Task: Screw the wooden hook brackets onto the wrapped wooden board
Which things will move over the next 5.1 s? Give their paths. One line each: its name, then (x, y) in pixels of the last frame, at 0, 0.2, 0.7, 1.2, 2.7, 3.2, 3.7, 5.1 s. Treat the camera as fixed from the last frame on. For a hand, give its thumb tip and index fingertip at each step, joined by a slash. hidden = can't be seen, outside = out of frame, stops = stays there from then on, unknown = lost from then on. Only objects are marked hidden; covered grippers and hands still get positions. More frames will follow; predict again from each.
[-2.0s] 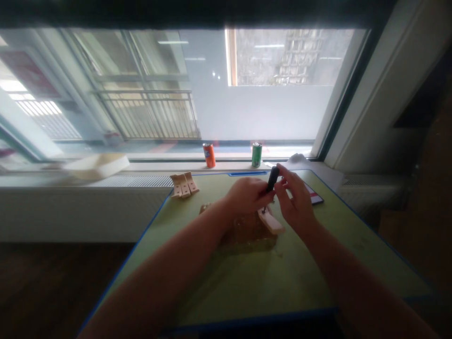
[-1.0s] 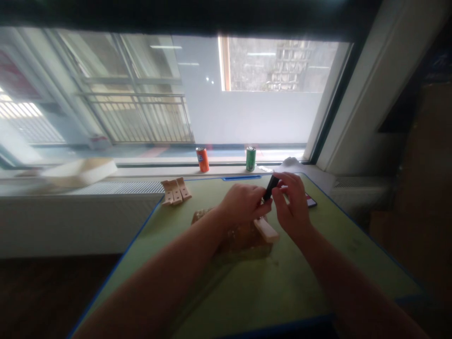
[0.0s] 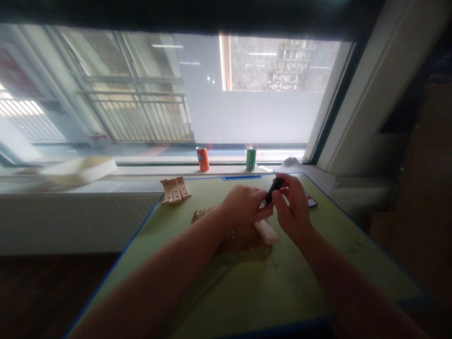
right hand: (275, 194)/(278, 175) (275, 196)/(276, 175) (280, 194)/(274, 176) (276, 195)/(272, 174) (284, 187)/(274, 173) (279, 193)/(272, 175) stops

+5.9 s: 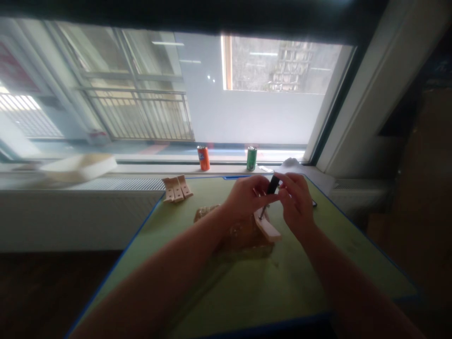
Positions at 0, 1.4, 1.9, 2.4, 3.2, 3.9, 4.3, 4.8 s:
left hand: (279, 196)/(271, 190) (279, 189)/(281, 191) (278, 186)/(280, 191) (278, 191)/(277, 185) (278, 197)/(269, 201) (274, 199)/(263, 204) (277, 202)/(267, 206) (276, 204)/(268, 204)
right hand: (281, 191)/(277, 174) (288, 190)/(277, 175) (284, 193)/(277, 174) (287, 187)/(278, 175) (281, 186)/(278, 176) (281, 188)/(278, 175) (276, 190)/(282, 184) (272, 191)/(273, 182)

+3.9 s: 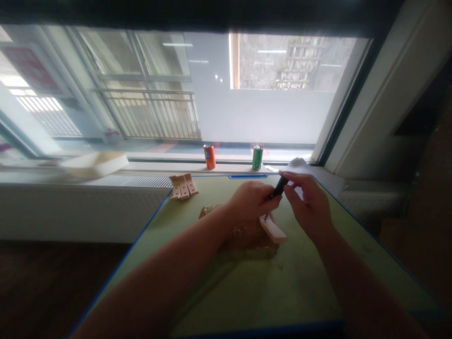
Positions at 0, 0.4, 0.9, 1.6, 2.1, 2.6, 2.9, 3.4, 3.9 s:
black screwdriver: (278, 189) (280, 194) (279, 193) (279, 193) (288, 190) (279, 204) (270, 204) hidden hidden
plastic-wrapped wooden board: (242, 235) (242, 235) (242, 235) (242, 235) (242, 235) (242, 235) (233, 242) (242, 223) (240, 222)
wooden hook bracket: (271, 227) (271, 227) (271, 227) (271, 227) (271, 227) (271, 227) (271, 227) (272, 211) (269, 209)
left hand: (280, 200)/(268, 205) (283, 204)/(272, 207) (282, 205)/(274, 205) (280, 207)/(284, 203) (279, 204)/(278, 203) (227, 165)/(223, 172) (230, 247)/(226, 215) (234, 218)/(228, 195) (197, 196)/(198, 197)
right hand: (287, 189)/(284, 176) (282, 191)/(288, 185) (278, 192)/(279, 183) (280, 194)/(275, 174) (281, 188)/(281, 182) (270, 203)/(272, 193) (267, 206)/(269, 197) (272, 208)/(276, 206) (272, 204)/(275, 205)

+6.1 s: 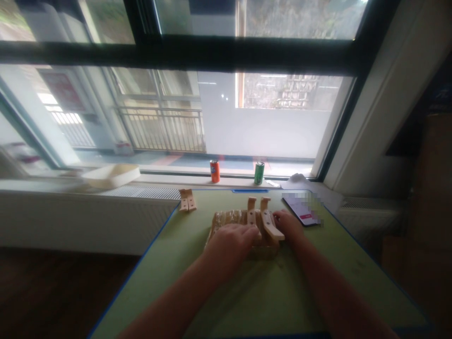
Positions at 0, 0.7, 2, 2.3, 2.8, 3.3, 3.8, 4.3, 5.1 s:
black screwdriver: hidden hidden (282, 209) (285, 188) (256, 205) (255, 216) hidden hidden hidden
wooden hook bracket: (251, 217) (253, 222) (253, 223) (253, 222) (255, 240) (257, 244) stops
left hand: (254, 241)/(259, 234) (249, 237)/(256, 227) (239, 223)/(248, 218) (236, 209)/(240, 206) (241, 225)/(240, 223) (244, 224)/(243, 223) (252, 233)/(250, 225) stops
right hand: (272, 217)/(272, 219) (273, 217)/(274, 220) (280, 209)/(280, 211) (277, 191)/(274, 193) (253, 211)/(252, 215) (254, 216)/(253, 222) (255, 218)/(254, 221) (257, 222)/(253, 223) (252, 224)/(252, 226)

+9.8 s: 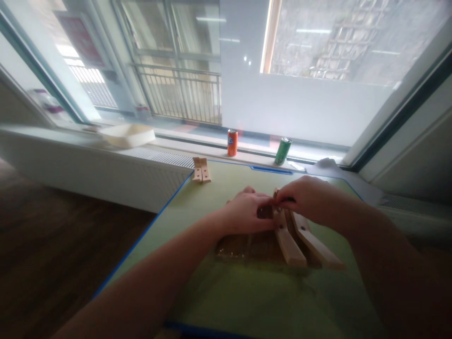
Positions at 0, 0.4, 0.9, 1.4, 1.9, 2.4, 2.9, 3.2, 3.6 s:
black screwdriver: (287, 201) (284, 202) (290, 200) (297, 192) (290, 194) (292, 193) (291, 191) stops
right hand: (284, 203)/(279, 208) (285, 206)/(281, 210) (287, 203)/(280, 206) (305, 150)/(309, 176) (291, 160)/(289, 182) (301, 150)/(301, 176) (307, 142)/(300, 169) (305, 143)/(298, 170) (302, 143)/(298, 170)

